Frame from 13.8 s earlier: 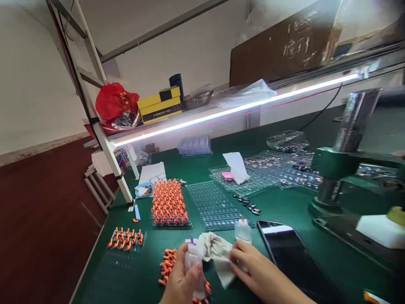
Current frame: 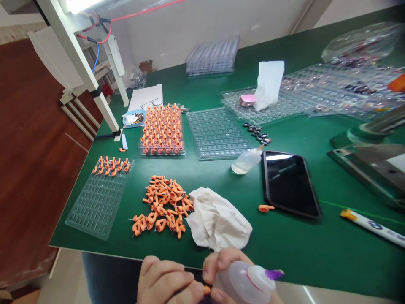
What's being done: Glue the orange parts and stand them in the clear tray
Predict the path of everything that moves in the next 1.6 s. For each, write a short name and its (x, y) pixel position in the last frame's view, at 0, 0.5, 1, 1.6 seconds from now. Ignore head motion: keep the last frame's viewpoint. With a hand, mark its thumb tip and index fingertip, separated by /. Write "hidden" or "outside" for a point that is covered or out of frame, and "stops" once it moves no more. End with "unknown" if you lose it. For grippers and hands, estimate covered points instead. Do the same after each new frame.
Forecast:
glue bottle with purple nozzle: hidden (231, 276) (250, 276) (284, 264)
small orange plastic part: (206, 290) outside (212, 292) hidden
left hand: (195, 290)/(199, 290) outside (198, 293)/(205, 289) (215, 259)/(219, 249)

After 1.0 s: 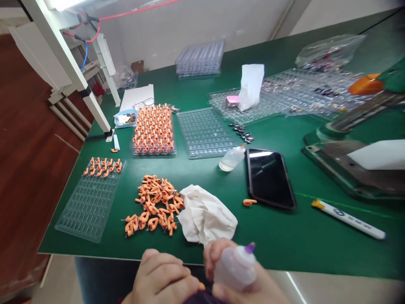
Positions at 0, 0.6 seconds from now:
glue bottle with purple nozzle: (235, 268) (265, 255)
left hand: (188, 289)/(194, 284) (204, 254)/(208, 244)
right hand: (214, 283)/(215, 264) (229, 241)/(234, 240)

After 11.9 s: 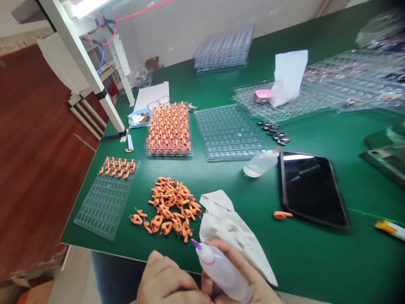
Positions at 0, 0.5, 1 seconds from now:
white cloth: (233, 231) (233, 231) (226, 236)

